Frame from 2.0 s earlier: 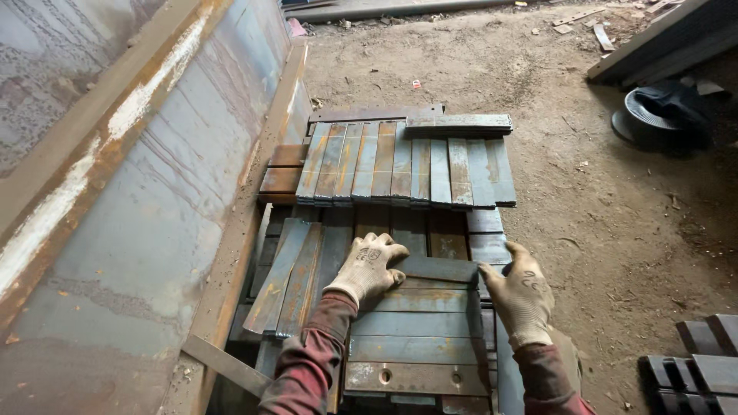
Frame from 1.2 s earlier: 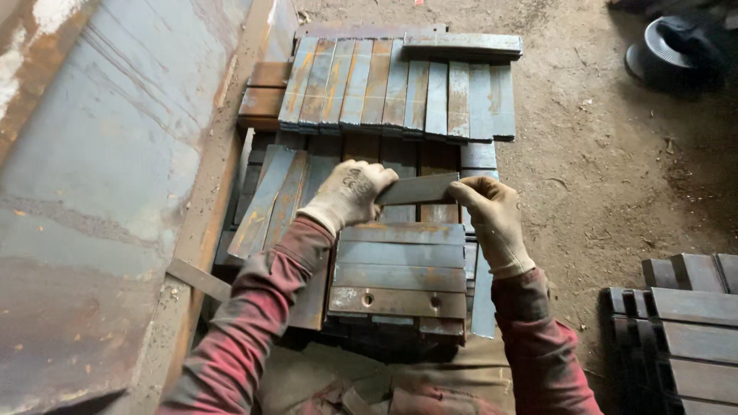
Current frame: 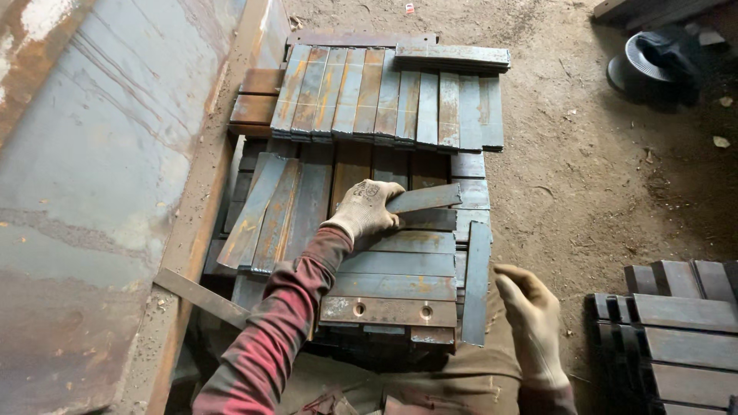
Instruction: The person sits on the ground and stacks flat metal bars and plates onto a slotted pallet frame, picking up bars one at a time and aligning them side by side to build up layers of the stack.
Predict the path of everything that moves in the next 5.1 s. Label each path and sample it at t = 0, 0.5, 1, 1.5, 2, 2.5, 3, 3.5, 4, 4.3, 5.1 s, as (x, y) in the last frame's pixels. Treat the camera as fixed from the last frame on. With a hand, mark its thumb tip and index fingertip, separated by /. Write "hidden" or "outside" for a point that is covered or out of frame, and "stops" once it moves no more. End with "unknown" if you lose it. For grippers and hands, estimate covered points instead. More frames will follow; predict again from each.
steel try square: (202, 297) (202, 297) (202, 297) (202, 297) (202, 297) (241, 300) (281, 302) (444, 314) (440, 298) (441, 295) (441, 290)
grey flat steel bar with rust spots: (415, 219) (399, 222) (395, 221) (385, 217) stops
dark grey flat steel bar: (415, 199) (394, 187) (335, 181) (304, 185) (259, 205) stops
left hand: (400, 222)/(403, 194) (376, 206)/(381, 198) (328, 207)/(332, 209) (304, 209)/(285, 201) (290, 230)/(257, 202) (301, 278)/(279, 269) (301, 318)/(298, 304) (400, 370)/(390, 335) (386, 345)/(384, 313) (383, 343)/(386, 312) (391, 339)/(407, 308)
right hand: (505, 285)/(500, 273) (460, 228)/(457, 231) (460, 225)/(457, 231) (492, 242)/(483, 242) (560, 313)/(516, 304) (483, 309)/(479, 301) (467, 331)/(455, 325) (448, 339)/(452, 308) (443, 337)/(453, 311) (439, 341)/(455, 312) (473, 324)/(483, 299)

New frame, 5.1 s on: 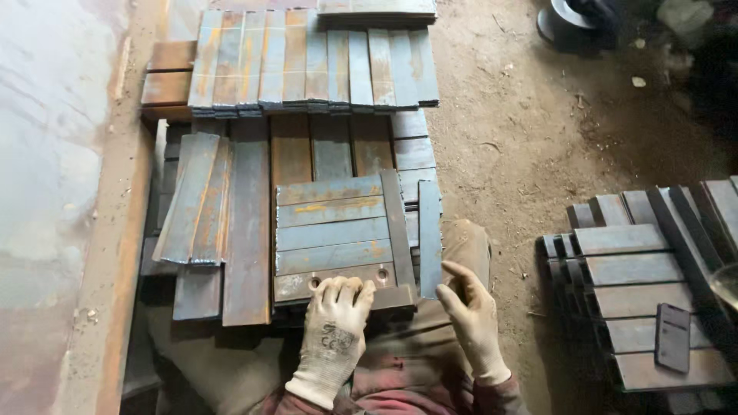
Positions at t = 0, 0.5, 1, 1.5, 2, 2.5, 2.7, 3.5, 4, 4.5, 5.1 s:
blue-grey flat steel bar: (430, 239) (435, 244) (437, 307) (438, 311) (435, 283) (432, 284) (434, 285) (432, 263) (431, 259) (435, 232) (425, 232)
left hand: (358, 313)/(370, 280) (359, 313)/(384, 279) (355, 318)/(387, 278) (355, 315)/(385, 280) (355, 313)/(383, 276) (357, 314)/(384, 281) (357, 314)/(385, 281) (360, 312)/(386, 283) (360, 310)/(385, 282) (357, 313)/(385, 281) (357, 318)/(386, 275)
right hand: (437, 285)/(445, 259) (439, 261)/(429, 272) (448, 323)/(434, 321) (451, 328)/(435, 327) (443, 299)/(429, 296) (443, 300)/(428, 295) (442, 299)/(429, 298) (441, 276)/(426, 276) (443, 272)/(427, 267) (441, 246)/(427, 245) (426, 244)/(425, 263)

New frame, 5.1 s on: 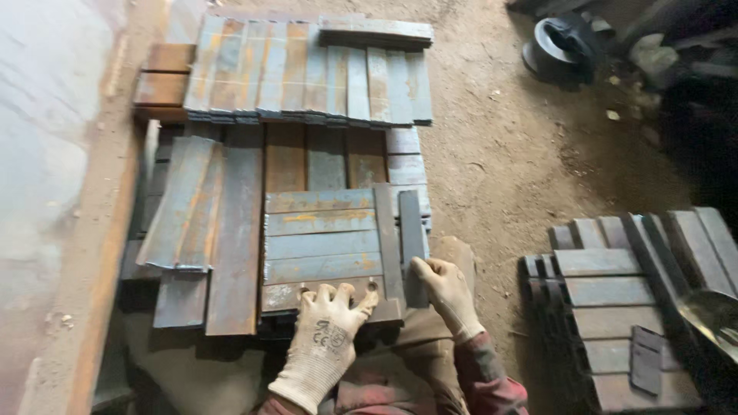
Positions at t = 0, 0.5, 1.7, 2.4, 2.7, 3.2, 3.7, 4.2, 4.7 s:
steel try square: (389, 265) (388, 267) (388, 265) (391, 266) (390, 266) (374, 266) (359, 268) (358, 266) (364, 262)
blue-grey flat steel bar: (413, 247) (410, 250) (398, 259) stops
left hand: (342, 330)/(374, 287) (344, 327)/(376, 292) (342, 326)/(366, 293) (345, 329)/(366, 291) (345, 330)/(369, 289) (326, 329)/(348, 296) (306, 333)/(332, 299) (349, 317)/(345, 285) (362, 269)/(354, 220)
right hand: (413, 258)/(411, 277) (422, 225)/(417, 216) (389, 194)/(389, 188) (388, 194)/(388, 187) (388, 194)/(387, 187) (415, 229)/(410, 220) (484, 339)/(481, 325) (496, 290)/(486, 283) (386, 207)/(384, 193)

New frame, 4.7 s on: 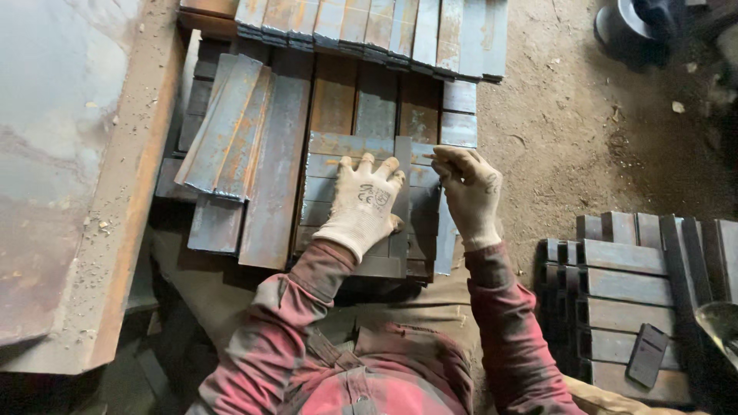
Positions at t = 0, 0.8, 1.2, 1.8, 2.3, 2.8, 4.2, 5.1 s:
steel try square: (400, 219) (403, 217) (401, 219) (391, 232) (385, 222) (326, 234) (324, 219) (331, 213)
white chalk stick: (430, 157) (412, 209) (425, 152) (408, 264) (403, 317) (394, 263) (399, 247) (395, 246)
left hand: (397, 225)/(397, 174) (401, 225)/(400, 174) (401, 226)/(399, 174) (390, 232)/(395, 187) (358, 290)/(371, 251) (332, 275)/(332, 259) (328, 265)/(339, 274) (328, 287)/(309, 244)
right hand: (436, 165)/(437, 150) (422, 215)/(417, 210) (428, 159)/(431, 145) (422, 282)/(416, 267) (417, 321)/(407, 313) (382, 310)/(390, 269) (391, 285)/(395, 255) (387, 289)/(391, 255)

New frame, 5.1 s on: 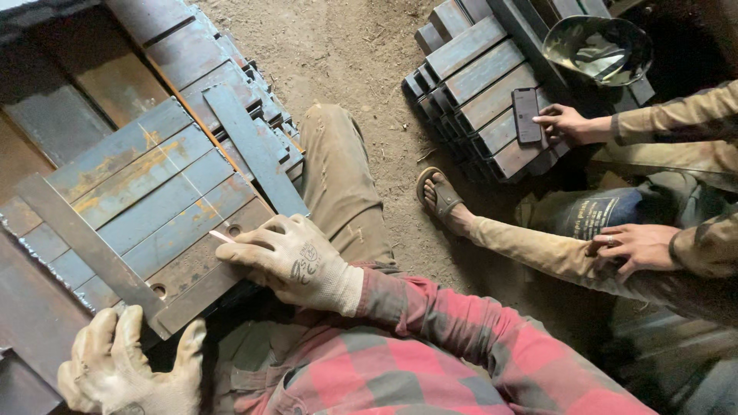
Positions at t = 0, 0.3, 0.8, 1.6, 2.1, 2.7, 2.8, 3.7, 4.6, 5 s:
steel try square: (110, 271) (109, 267) (110, 269) (108, 273) (99, 296) (82, 297) (81, 284) (126, 286) (128, 282) (112, 269)
white chalk stick: (220, 236) (220, 237) (222, 236) (223, 235) (221, 227) (220, 214) (188, 218) (42, 185) (50, 175) (159, 291)
left hand: (201, 324)/(130, 313) (190, 336)/(133, 327) (191, 337)/(126, 321) (200, 328)/(135, 316) (190, 311)/(127, 300) (172, 310)/(116, 301) (147, 286)/(98, 276) (84, 241)/(73, 218) stops
right hand: (256, 276)/(218, 252) (255, 278)/(218, 253) (255, 279)/(221, 251) (258, 274)/(226, 249) (253, 268)/(225, 238) (235, 239)/(222, 214) (210, 224)/(193, 209) (32, 171)/(34, 167) (38, 166)/(34, 156) (178, 294)/(167, 289)

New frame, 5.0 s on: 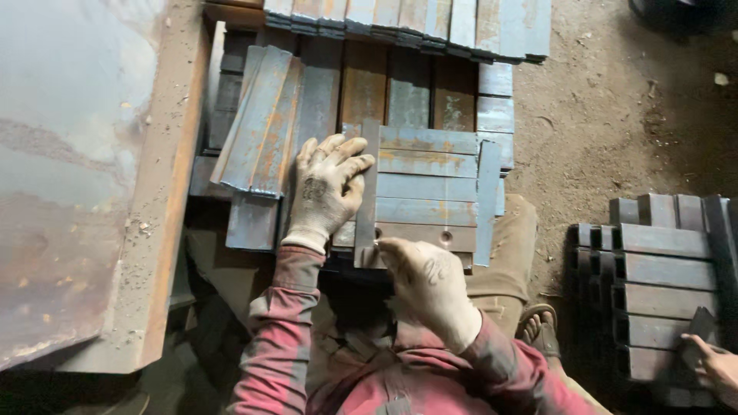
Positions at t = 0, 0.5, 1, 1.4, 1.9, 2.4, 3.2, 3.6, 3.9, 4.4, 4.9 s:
steel try square: (367, 207) (379, 197) (356, 202) (310, 212) (323, 200) (332, 256) stops
grey flat steel bar with rust spots: (415, 138) (415, 138) (415, 138) (415, 138) (415, 138) (415, 138) (415, 138) (415, 138) (415, 138) (422, 131) (428, 150)
flat steel bar with orange rust streak: (415, 161) (415, 161) (415, 161) (415, 161) (415, 161) (415, 161) (415, 161) (419, 157) (419, 153) (422, 139) (428, 155)
plain blue flat steel bar: (415, 187) (415, 187) (415, 187) (415, 187) (415, 187) (415, 187) (409, 176) (409, 168) (411, 161) (413, 146) (419, 158)
blue flat steel bar with small rust marks: (415, 211) (415, 211) (415, 211) (415, 211) (415, 211) (407, 208) (408, 190) (408, 181) (411, 175) (411, 155) (419, 164)
white chalk stick: (377, 242) (454, 305) (446, 311) (440, 316) (450, 317) hidden hidden hidden hidden hidden hidden
left hand: (357, 176)/(369, 163) (399, 287)/(385, 245) (366, 272)/(380, 244) (321, 283)/(330, 270) (347, 278)/(344, 254) (358, 215)/(332, 198) (351, 201)/(334, 173) (348, 182)/(333, 162) (365, 182)/(337, 141) (365, 162)/(349, 115) (356, 166)/(358, 136)
right hand: (386, 254)/(382, 245) (473, 295)/(459, 300) (448, 291)/(435, 288) (440, 290)/(428, 291) (449, 290)/(435, 291) (470, 208)/(467, 207) (472, 187)/(476, 173) (474, 175)/(480, 160) (465, 175)/(472, 154) (464, 154)/(480, 126) (461, 174)/(472, 145)

